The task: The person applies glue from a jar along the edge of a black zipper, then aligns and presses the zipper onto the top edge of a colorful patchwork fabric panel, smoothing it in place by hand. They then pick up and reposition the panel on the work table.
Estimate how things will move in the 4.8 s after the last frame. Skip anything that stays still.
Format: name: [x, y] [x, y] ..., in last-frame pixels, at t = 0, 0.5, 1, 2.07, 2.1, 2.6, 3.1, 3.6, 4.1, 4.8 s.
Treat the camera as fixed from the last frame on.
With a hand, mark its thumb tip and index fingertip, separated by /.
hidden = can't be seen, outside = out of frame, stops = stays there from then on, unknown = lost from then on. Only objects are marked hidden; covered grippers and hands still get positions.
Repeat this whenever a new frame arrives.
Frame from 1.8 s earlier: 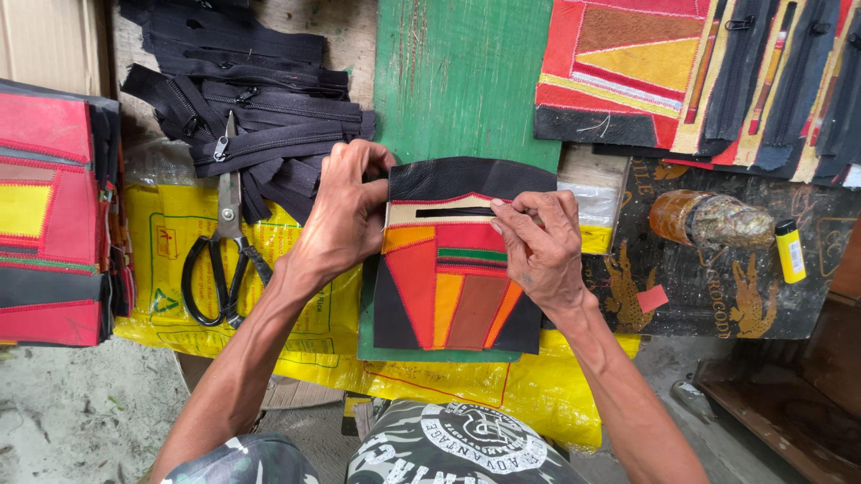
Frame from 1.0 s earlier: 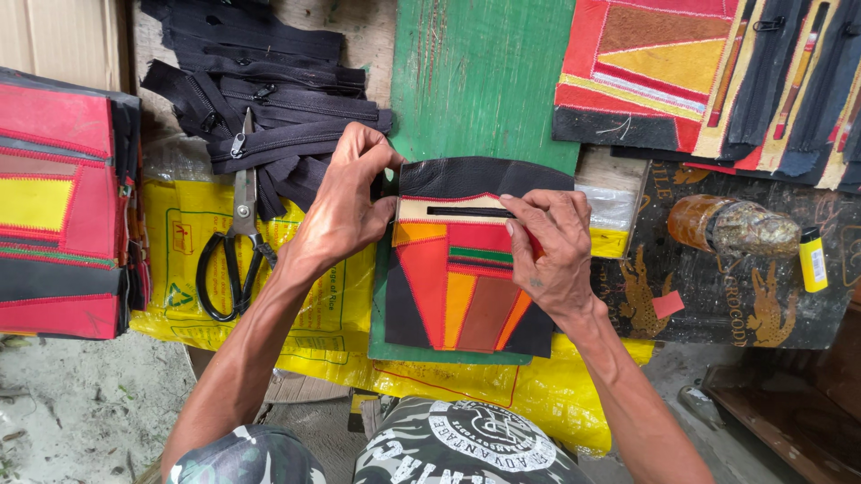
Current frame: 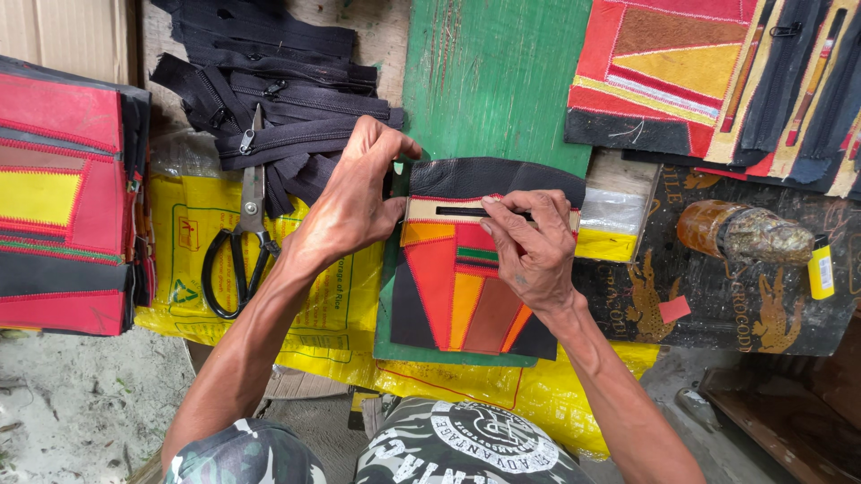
black zipper: [482, 212] [483, 212] [485, 213] [488, 213] [488, 212] [490, 212] [478, 211] [504, 209] [440, 200] [484, 201]
left hand: [398, 204]/[416, 152] [399, 200]/[415, 147] [400, 199]/[415, 147] [398, 200]/[414, 147] [398, 200]/[414, 147] [397, 202]/[412, 151] [415, 224]/[429, 202] [468, 225]/[492, 205] [516, 228]/[531, 209] [421, 195]/[410, 160]
right hand: [485, 222]/[486, 201] [491, 225]/[471, 205] [471, 223]/[460, 205] [454, 222]/[445, 202] [452, 223]/[444, 201] [454, 220]/[444, 198] [489, 217]/[484, 195] [520, 219]/[516, 200] [544, 219]/[533, 199] [553, 207]/[564, 194]

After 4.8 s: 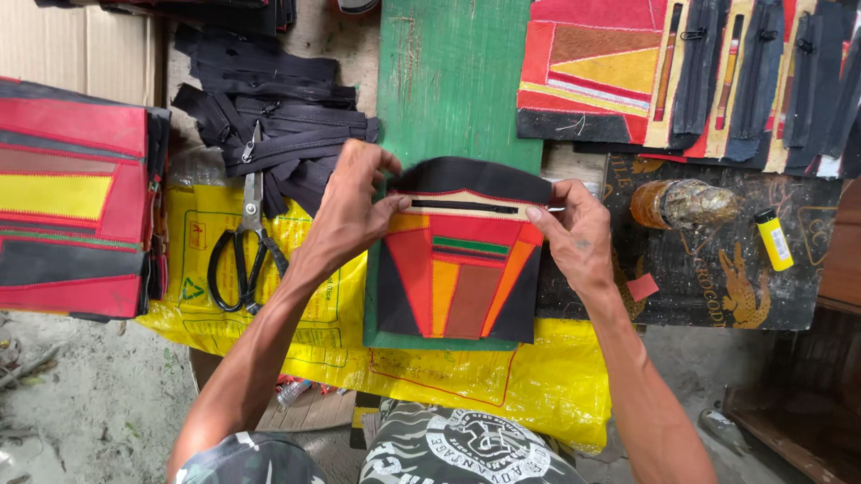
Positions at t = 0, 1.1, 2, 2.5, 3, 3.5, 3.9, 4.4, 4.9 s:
colorful patchwork panel: [464, 251] [481, 254] [478, 259] [478, 264] [466, 264] [463, 269] [461, 264] [492, 239] [480, 234]
black zipper: [464, 206] [487, 211] [493, 218] [493, 224] [477, 226] [470, 227] [468, 224] [465, 211] [451, 206]
left hand: [407, 202]/[395, 171] [450, 217]/[440, 185] [462, 219]/[460, 168] [466, 218]/[455, 175] [436, 213]/[424, 174] [418, 210]/[408, 182] [415, 214]/[410, 181] [414, 255]/[413, 232] [406, 264]/[412, 245]
right hand: [529, 208]/[538, 196] [540, 206]/[548, 171] [482, 220]/[454, 160] [488, 229]/[456, 169] [517, 235]/[500, 165] [517, 243]/[510, 168] [516, 245]/[525, 177] [524, 173]/[541, 117] [488, 161]/[510, 81]

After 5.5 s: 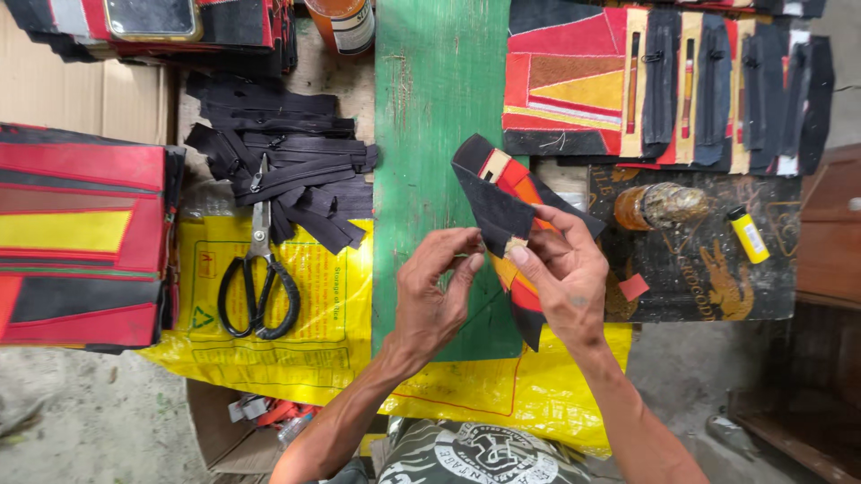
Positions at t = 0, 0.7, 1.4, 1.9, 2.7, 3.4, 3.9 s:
colorful patchwork panel: [522, 235] [519, 229] [533, 228] [480, 226] [462, 261] stops
black zipper: [484, 235] [482, 198] [440, 206] [467, 184] [465, 220] [484, 220] [463, 221]
left hand: [478, 260]/[478, 233] [465, 242]/[460, 221] [385, 221]/[388, 204] [458, 222]/[466, 188] [460, 227]/[468, 193] [452, 221]/[458, 188] [397, 228]/[412, 203]
right hand: [516, 252]/[534, 209] [497, 245]/[517, 206] [555, 229]/[588, 201] [515, 209]/[529, 180] [482, 208]/[465, 152] [522, 212]/[527, 181] [497, 239]/[501, 214]

